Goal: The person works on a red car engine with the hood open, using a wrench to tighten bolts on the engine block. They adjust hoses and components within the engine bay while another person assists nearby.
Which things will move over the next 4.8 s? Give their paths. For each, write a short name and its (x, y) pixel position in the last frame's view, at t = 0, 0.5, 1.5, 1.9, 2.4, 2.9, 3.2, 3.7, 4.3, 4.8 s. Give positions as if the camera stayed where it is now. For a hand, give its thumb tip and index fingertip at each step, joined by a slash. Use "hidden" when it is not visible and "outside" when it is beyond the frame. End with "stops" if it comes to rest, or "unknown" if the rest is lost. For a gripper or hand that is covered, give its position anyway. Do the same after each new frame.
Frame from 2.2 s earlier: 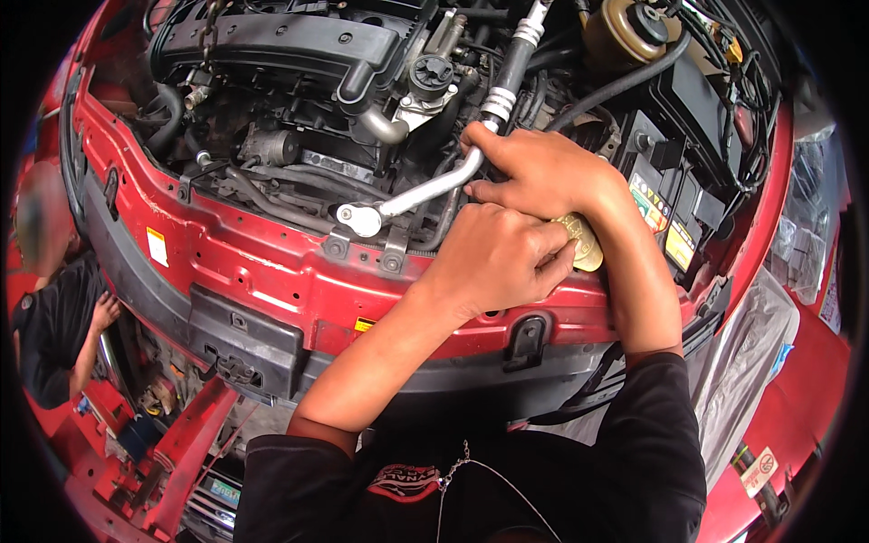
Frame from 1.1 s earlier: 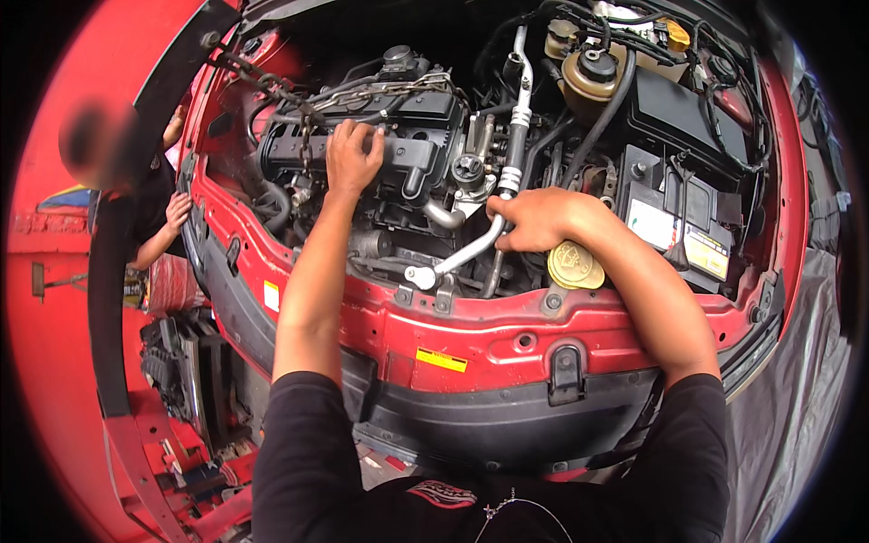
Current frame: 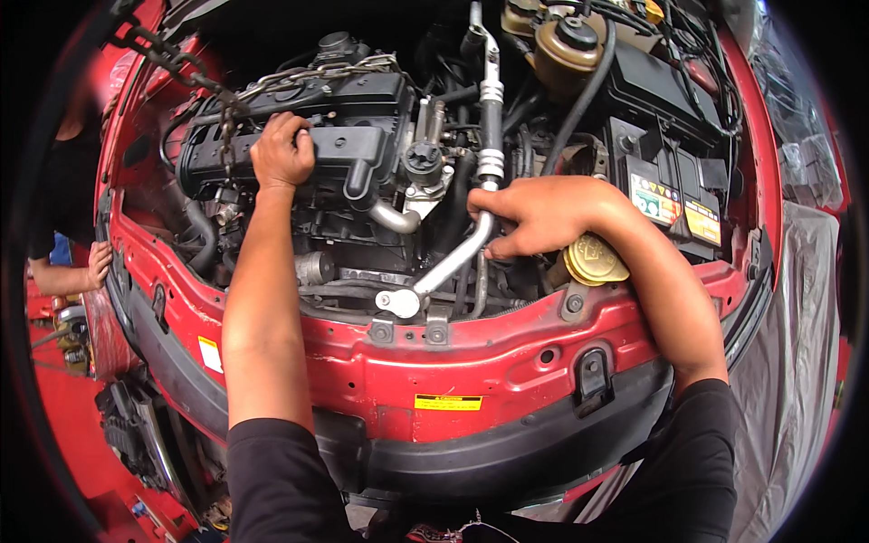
silver air-conditioning pipe with black hose section: (486, 220) (487, 221) (485, 218) (484, 217) (488, 217) (462, 215) (457, 210) (474, 196) (481, 200) (485, 199)
left hand: (303, 131)/(304, 128) (302, 130)/(305, 126) (298, 131)/(301, 129) (297, 128)/(300, 126) (298, 125)/(301, 120) (280, 126)/(286, 119) (279, 118)/(288, 111) (285, 114)/(292, 106) (300, 129)/(301, 127) (302, 128)/(303, 127)
right hand: (492, 255)/(485, 221) (495, 254)/(486, 220) (494, 247)/(484, 220) (500, 246)/(484, 213) (504, 244)/(483, 208) (471, 227)/(451, 210) (464, 198)/(457, 187) (484, 171)/(477, 161) (481, 186)/(479, 168) (486, 189)/(483, 169)

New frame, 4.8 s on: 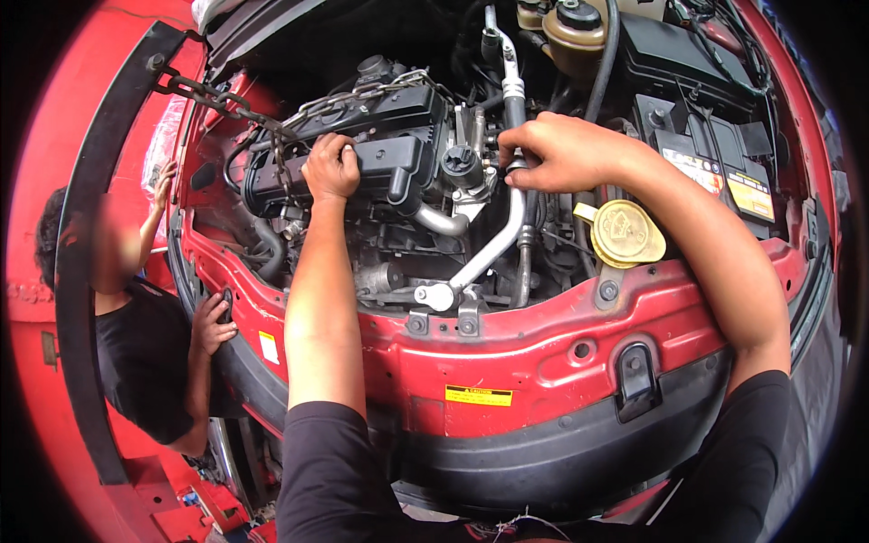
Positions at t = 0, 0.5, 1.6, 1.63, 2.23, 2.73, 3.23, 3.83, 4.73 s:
right hand: (515, 183)/(513, 165) (514, 181)/(510, 163) (519, 180)/(515, 162) (519, 180)/(515, 162) (520, 183)/(516, 161) (521, 182)/(517, 160) (518, 178)/(514, 156) (516, 182)/(508, 162) (514, 209)/(515, 181)

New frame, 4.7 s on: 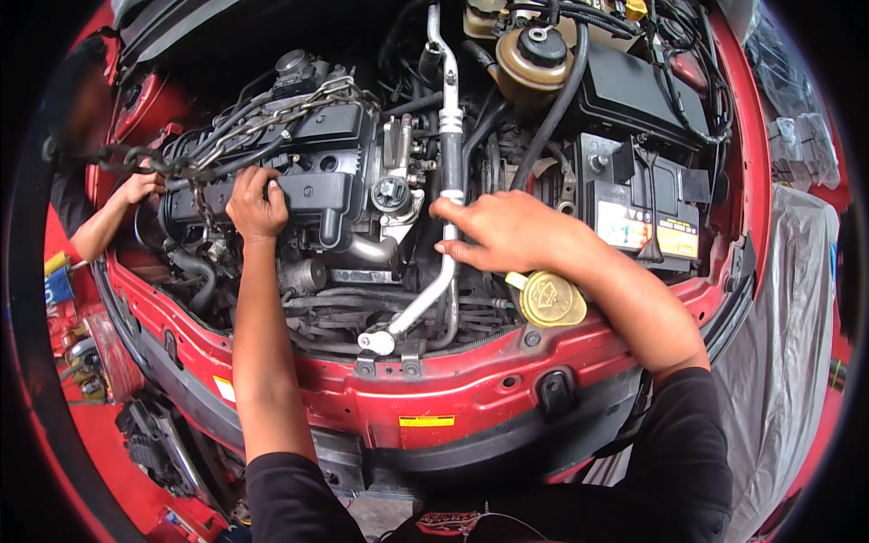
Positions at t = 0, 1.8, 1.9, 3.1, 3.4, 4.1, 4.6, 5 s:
silver air-conditioning pipe with black hose section: (449, 242) (440, 236) (438, 236) (429, 233) (430, 235) (421, 250) (403, 302) (428, 284)
left hand: (274, 182)/(275, 176) (277, 192)/(279, 181) (278, 192)/(279, 181) (281, 187)/(279, 179) (278, 186)/(278, 178) (278, 178)/(277, 171) (280, 161)/(275, 156) (289, 188)/(276, 164)
right hand: (447, 250)/(447, 215) (464, 262)/(453, 222) (464, 261)/(453, 222) (462, 258)/(454, 219) (460, 256)/(452, 219) (456, 252)/(448, 214) (459, 238)/(452, 206) (465, 184)/(459, 167)

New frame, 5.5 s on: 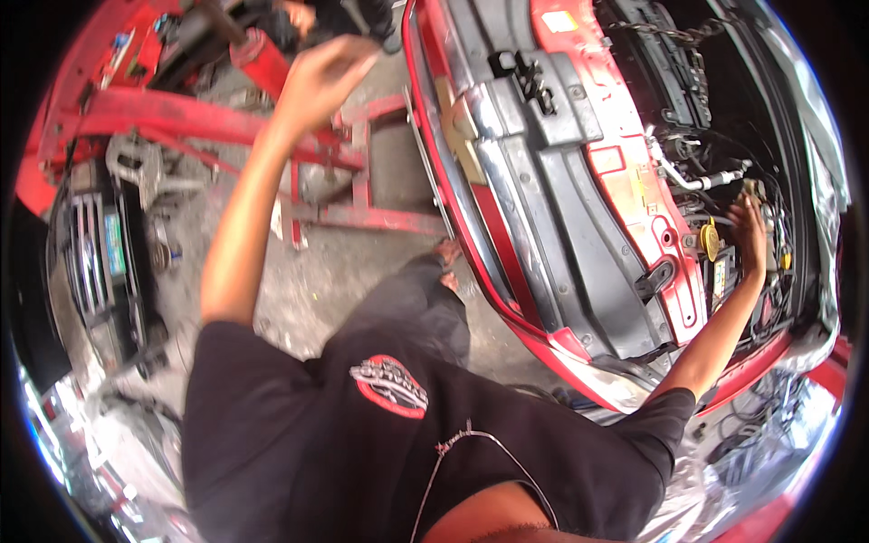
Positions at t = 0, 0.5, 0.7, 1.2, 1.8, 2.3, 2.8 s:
small dark metal bolt: hidden hidden hidden hidden (593, 44) (581, 42) (573, 41)
left hand: (370, 69)/(370, 58) (372, 201)/(374, 184) (390, 190)/(395, 169) (464, 74)/(473, 64) (605, 55)/(591, 48) (592, 48)/(582, 45) (579, 47)/(573, 45)
right hand: (746, 204)/(741, 196) (671, 261)/(677, 262) (667, 257)/(671, 257) (654, 253)/(679, 257) (638, 263)/(674, 269) (637, 262)/(670, 268) (709, 140)/(701, 142)

